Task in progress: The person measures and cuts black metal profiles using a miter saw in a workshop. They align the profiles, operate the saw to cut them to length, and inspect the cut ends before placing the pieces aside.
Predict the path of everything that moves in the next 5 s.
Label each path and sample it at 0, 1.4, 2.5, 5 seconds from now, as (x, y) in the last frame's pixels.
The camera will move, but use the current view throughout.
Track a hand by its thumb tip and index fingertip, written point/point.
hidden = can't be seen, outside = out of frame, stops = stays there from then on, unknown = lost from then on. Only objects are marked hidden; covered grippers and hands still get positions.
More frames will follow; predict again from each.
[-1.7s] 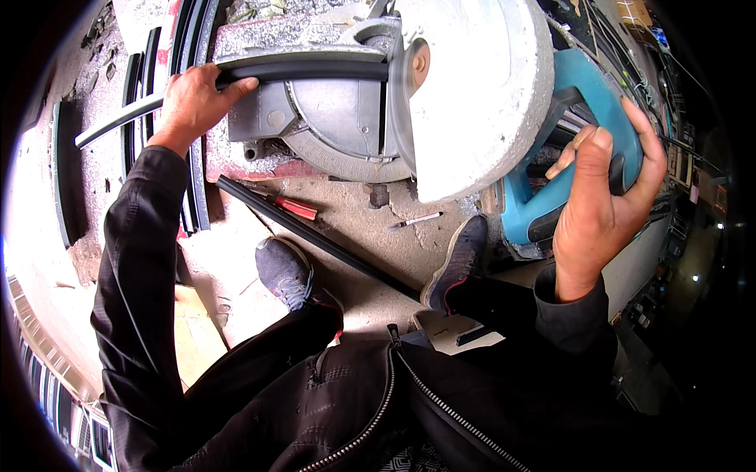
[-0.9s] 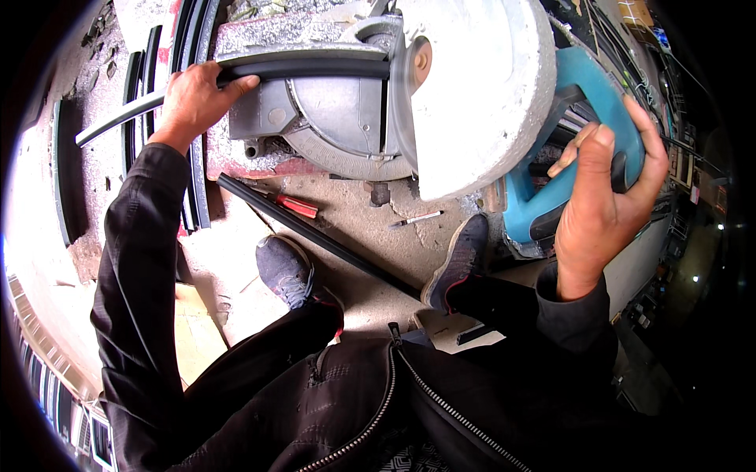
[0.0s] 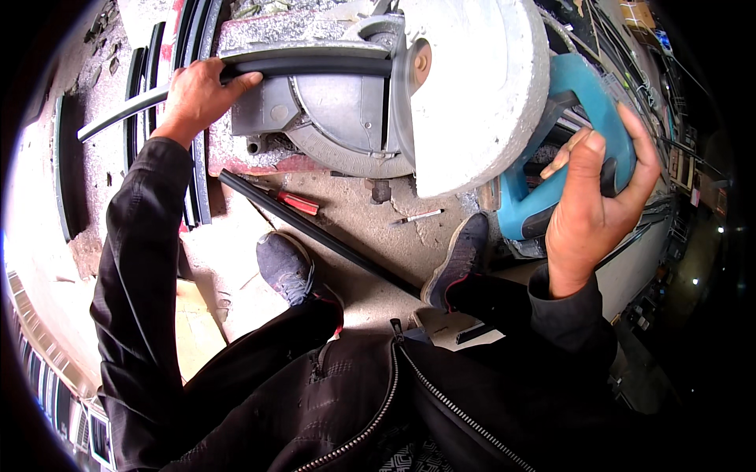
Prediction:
miter saw with teal handle: (491, 100) (482, 104) (471, 108) hidden
black metal profile: (233, 70) (233, 69) (232, 69) (184, 295)
left hand: (257, 77)/(220, 81) (258, 77)/(221, 80) (258, 76)/(221, 81) (245, 251)/(231, 239)
right hand: (587, 134)/(616, 111) (573, 145)/(606, 125) (553, 158)/(590, 140) unknown

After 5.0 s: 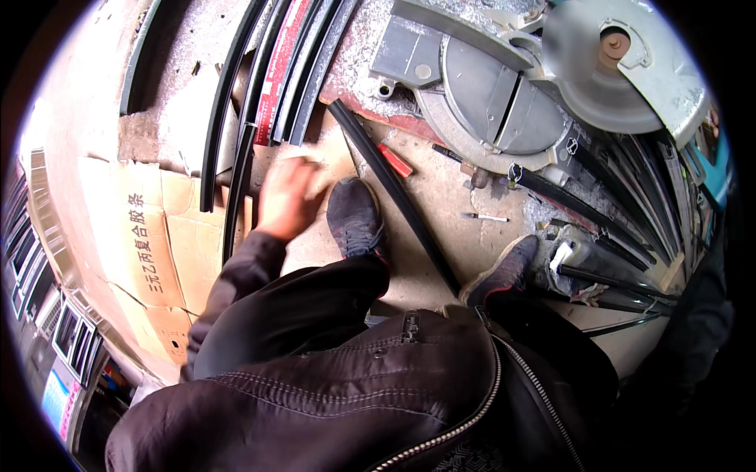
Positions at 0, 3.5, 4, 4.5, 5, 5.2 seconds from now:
miter saw with teal handle: hidden hidden hidden (658, 108) (631, 131) (626, 132)
black metal profile: (396, 192) (388, 25) (388, 22) (381, 19) stops
left hand: (323, 186)/(315, 169) (395, 27)/(363, 13) (385, 21)/(367, 13) stops

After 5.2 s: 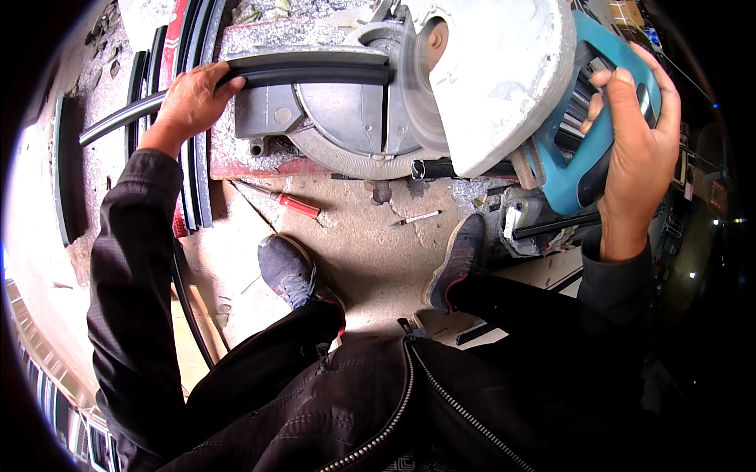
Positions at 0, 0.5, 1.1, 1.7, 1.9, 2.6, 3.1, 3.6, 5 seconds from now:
miter saw with teal handle: (510, 80) (510, 83) (500, 91) (482, 103) (482, 105) (481, 104) (483, 104) (489, 101) (489, 102)
right hand: (614, 74)/(624, 48) (615, 80)/(627, 55) (601, 99)/(620, 74) (570, 139)/(603, 117) (568, 141)/(601, 119) (570, 139)/(604, 118) (572, 138)/(607, 117) (581, 129)/(611, 106) (580, 129)/(609, 106)

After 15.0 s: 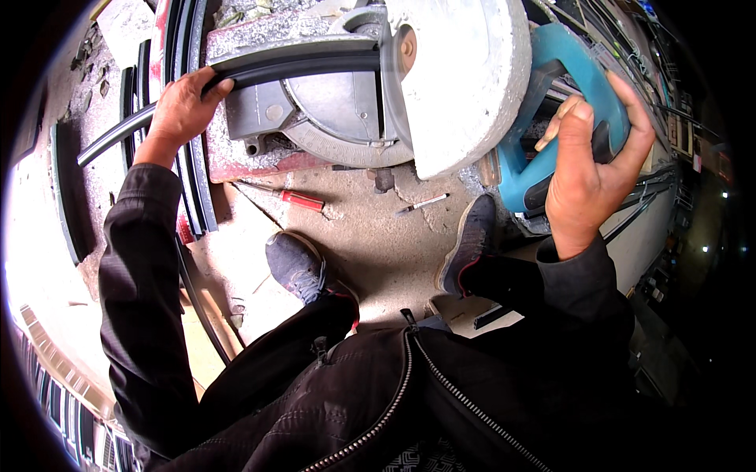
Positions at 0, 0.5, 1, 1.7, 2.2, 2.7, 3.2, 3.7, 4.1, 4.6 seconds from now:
miter saw with teal handle: (476, 86) (474, 87) (469, 88) (463, 88) (462, 88) (457, 90) (451, 83) (493, 24) outside outside
black metal profile: (227, 76) (226, 75) (226, 75) (225, 76) (225, 77) (224, 78) (226, 77) (197, 101) (149, 240) (206, 301)
left hand: (230, 82)/(212, 84) (231, 81)/(213, 84) (231, 81)/(212, 86) (231, 81)/(214, 84) (232, 81)/(215, 84) (231, 81)/(214, 86) (233, 82)/(217, 82) (234, 87)/(219, 88) (166, 234)/(155, 242) (222, 308)/(212, 316)
right hand: (574, 105)/(605, 80) (570, 109)/(603, 85) (563, 115)/(598, 91) (554, 125)/(593, 102) (548, 129)/(588, 106) (539, 136)/(580, 115) (531, 143)/(573, 123) (608, 42)/(617, 19) unknown

